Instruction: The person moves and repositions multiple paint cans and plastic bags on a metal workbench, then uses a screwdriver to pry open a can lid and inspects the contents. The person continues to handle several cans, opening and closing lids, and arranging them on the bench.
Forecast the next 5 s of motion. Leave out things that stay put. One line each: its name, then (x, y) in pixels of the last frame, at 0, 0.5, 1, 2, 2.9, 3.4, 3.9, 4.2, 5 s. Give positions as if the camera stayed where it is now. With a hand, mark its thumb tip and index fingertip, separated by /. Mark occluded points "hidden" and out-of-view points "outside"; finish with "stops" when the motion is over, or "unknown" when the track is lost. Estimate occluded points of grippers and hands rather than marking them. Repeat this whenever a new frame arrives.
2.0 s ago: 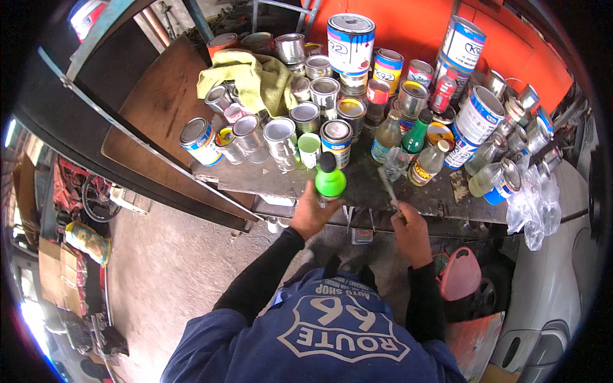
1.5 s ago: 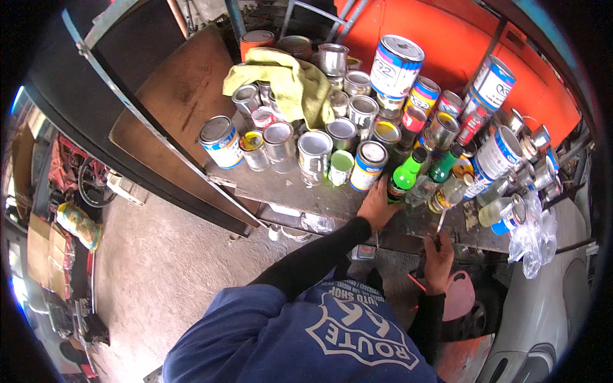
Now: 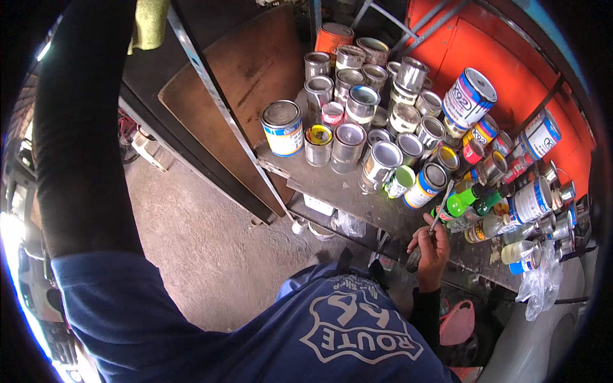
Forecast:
screwdriver: (430, 230) (430, 235) (385, 208) (317, 184) (330, 189) stops
tall ribbed silver can: (374, 79) (374, 79) (374, 79) (374, 79) (379, 74) (391, 61) (365, 88) (364, 111) (357, 115)
right hand: (424, 232)/(425, 216) (420, 235)/(419, 222) (380, 225)/(387, 198) (425, 101)/(434, 76) (390, 83)/(393, 76) (423, 78)/(427, 69) (398, 105)/(399, 92) (397, 111)/(399, 102) (389, 110)/(391, 102)

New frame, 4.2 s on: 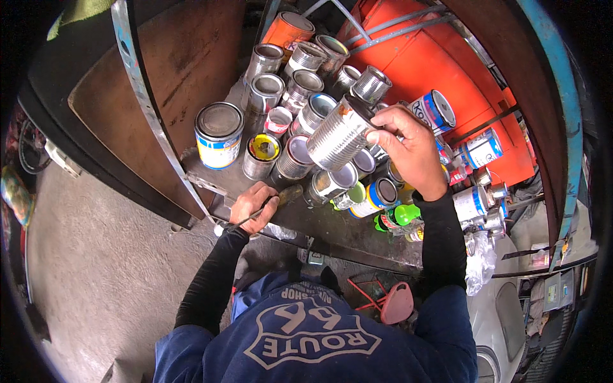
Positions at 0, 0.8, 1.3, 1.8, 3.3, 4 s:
tall ribbed silver can: (339, 135) (332, 140) (383, 86) (348, 72) (333, 70) (327, 79)
right hand: (371, 135)/(374, 125) (365, 135)/(366, 125) (411, 91)/(415, 86) (359, 74)/(358, 63) (334, 76)/(332, 63) (331, 88)/(334, 84)

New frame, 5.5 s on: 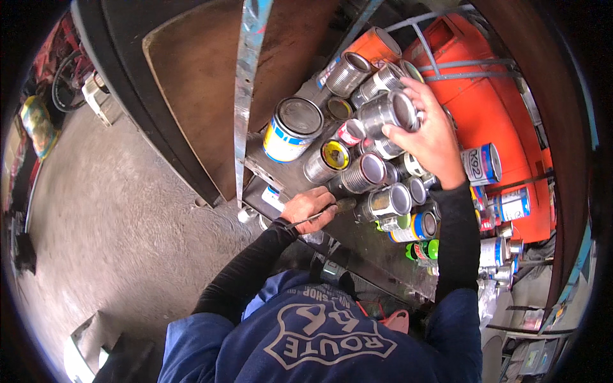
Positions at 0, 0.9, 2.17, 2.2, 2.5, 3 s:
screwdriver: (324, 212) (323, 211) (282, 210) (276, 211) (248, 231) (265, 233)
small silver can with gray lid: (387, 114) (402, 159) (343, 217) (339, 215) (350, 212) (350, 212)
left hand: (333, 210)/(331, 204) (333, 209)/(330, 202) (289, 194)/(297, 198) (276, 197)/(286, 200) (235, 214)/(248, 215) (256, 214)/(269, 218)
right hand: (390, 128)/(404, 80) (402, 174)/(421, 121) (361, 233)/(335, 205) (362, 233)/(337, 204) (448, 216)/(403, 167) (465, 220)/(405, 173)

